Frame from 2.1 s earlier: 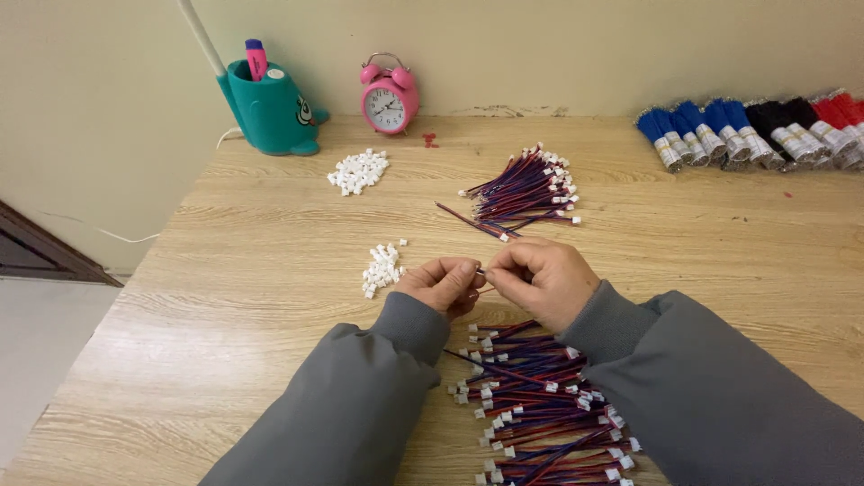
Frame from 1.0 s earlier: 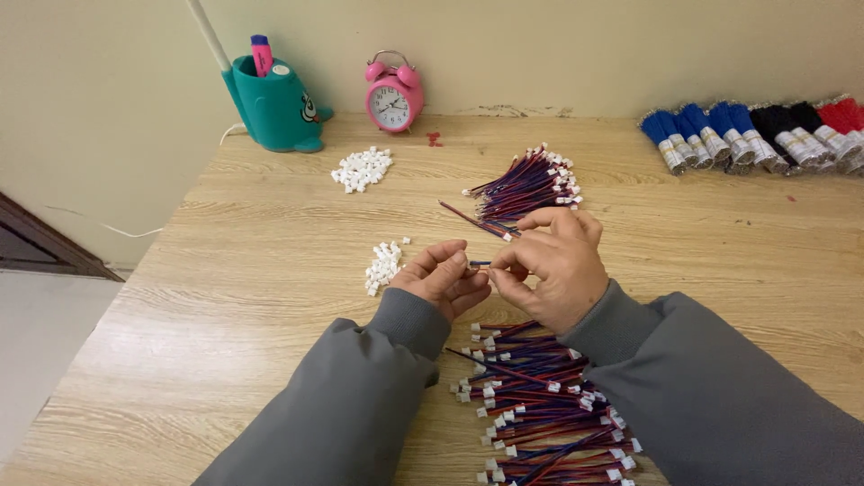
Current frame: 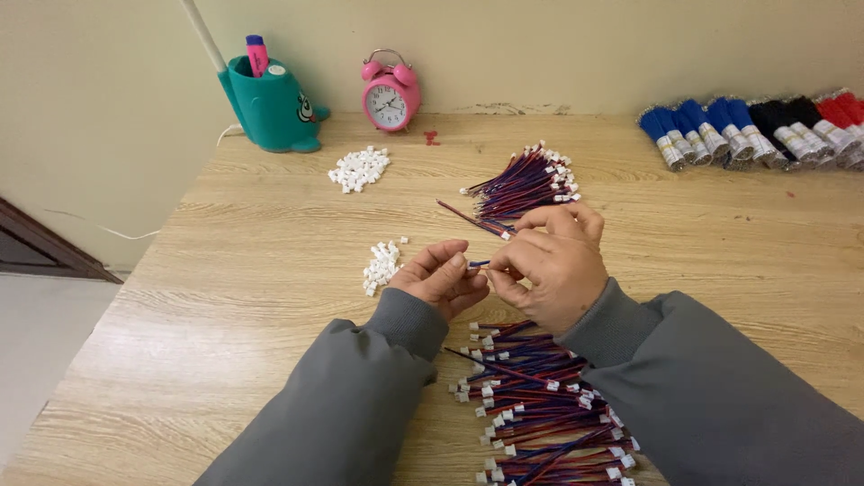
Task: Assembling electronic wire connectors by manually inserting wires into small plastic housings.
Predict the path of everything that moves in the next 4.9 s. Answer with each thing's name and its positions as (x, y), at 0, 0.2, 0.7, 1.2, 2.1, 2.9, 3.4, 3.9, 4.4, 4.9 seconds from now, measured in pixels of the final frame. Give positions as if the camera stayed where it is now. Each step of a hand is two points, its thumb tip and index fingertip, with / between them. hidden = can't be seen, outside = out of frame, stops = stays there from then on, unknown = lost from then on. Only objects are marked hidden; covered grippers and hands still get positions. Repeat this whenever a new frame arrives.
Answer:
red and blue wire pair with white plug: (483, 266) (484, 266) (485, 265) (483, 268) (514, 305) hidden hidden hidden hidden hidden
red and blue wire pair with white plug: (473, 219) (473, 219) (473, 219) (473, 219) (475, 220) (463, 234) (478, 234) (497, 257) (495, 273) (503, 257)
large pile of wires with white plugs on both ends: (543, 400) (543, 400) (543, 400) (543, 400) (543, 400) (539, 382) (524, 377) (520, 383) stops
left hand: (462, 260)/(464, 249) (461, 258)/(463, 248) (463, 259)/(464, 247) (467, 260)/(469, 248) (474, 294)/(480, 292) (531, 353)/(555, 321) (504, 433)/(535, 336) (479, 254)/(484, 220) (491, 269)/(497, 275) (465, 253)/(464, 233)
right hand: (495, 263)/(500, 270) (494, 263)/(499, 271) (493, 264)/(500, 271) (488, 266)/(496, 271) (524, 241)/(523, 234) (494, 246)/(496, 234) (522, 245)/(520, 232) (532, 258)/(526, 240) (521, 269)/(514, 256) (547, 250)/(540, 235)

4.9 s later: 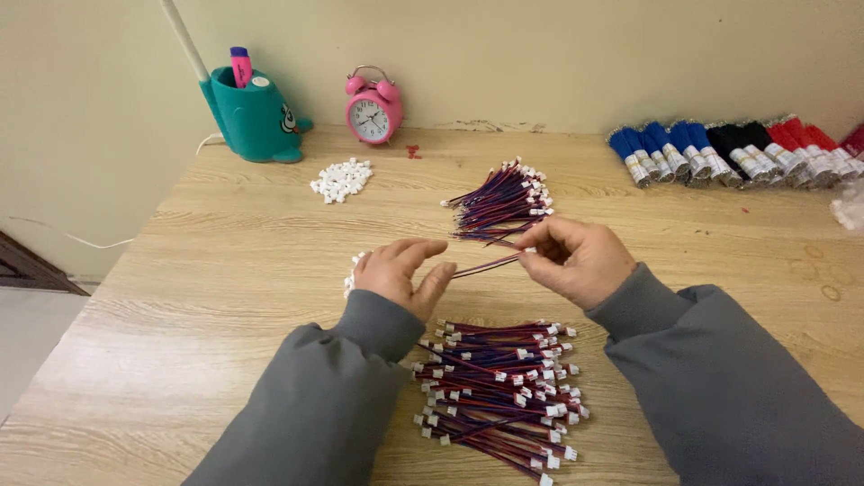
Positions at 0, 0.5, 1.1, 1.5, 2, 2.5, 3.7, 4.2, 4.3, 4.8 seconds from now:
red and blue wire pair with white plug: (483, 267) (480, 281) (482, 270) (477, 289) (479, 275) (478, 276) (476, 275) (487, 284) stops
left hand: (447, 262)/(446, 243) (471, 286)/(476, 286) (444, 283)/(450, 284) (469, 290)/(471, 291) (464, 286)/(464, 278) (463, 277)/(465, 277) (461, 274)/(464, 274) (378, 270)/(380, 264) (384, 285)/(384, 277) (389, 290)/(388, 284)
right hand: (526, 261)/(519, 246) (501, 281)/(494, 268) (515, 255)/(512, 231) (485, 289)/(483, 289) (493, 280)/(489, 277) (492, 279)/(487, 277) (482, 279)/(478, 276) (489, 283)/(488, 282) stops

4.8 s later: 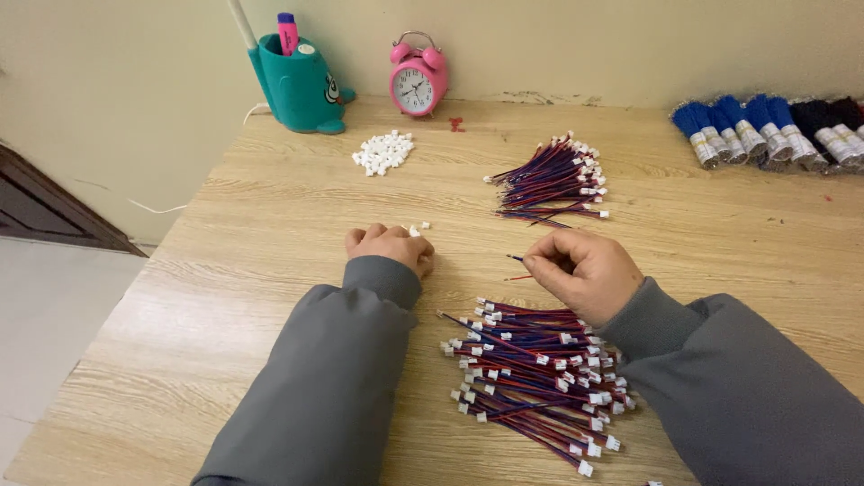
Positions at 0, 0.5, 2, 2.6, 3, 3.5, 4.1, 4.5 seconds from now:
left hand: (427, 265)/(426, 258) (429, 253)/(425, 251) (498, 264)/(502, 258) (502, 264)/(503, 265) (497, 263)/(501, 260) (497, 261)/(502, 253) stops

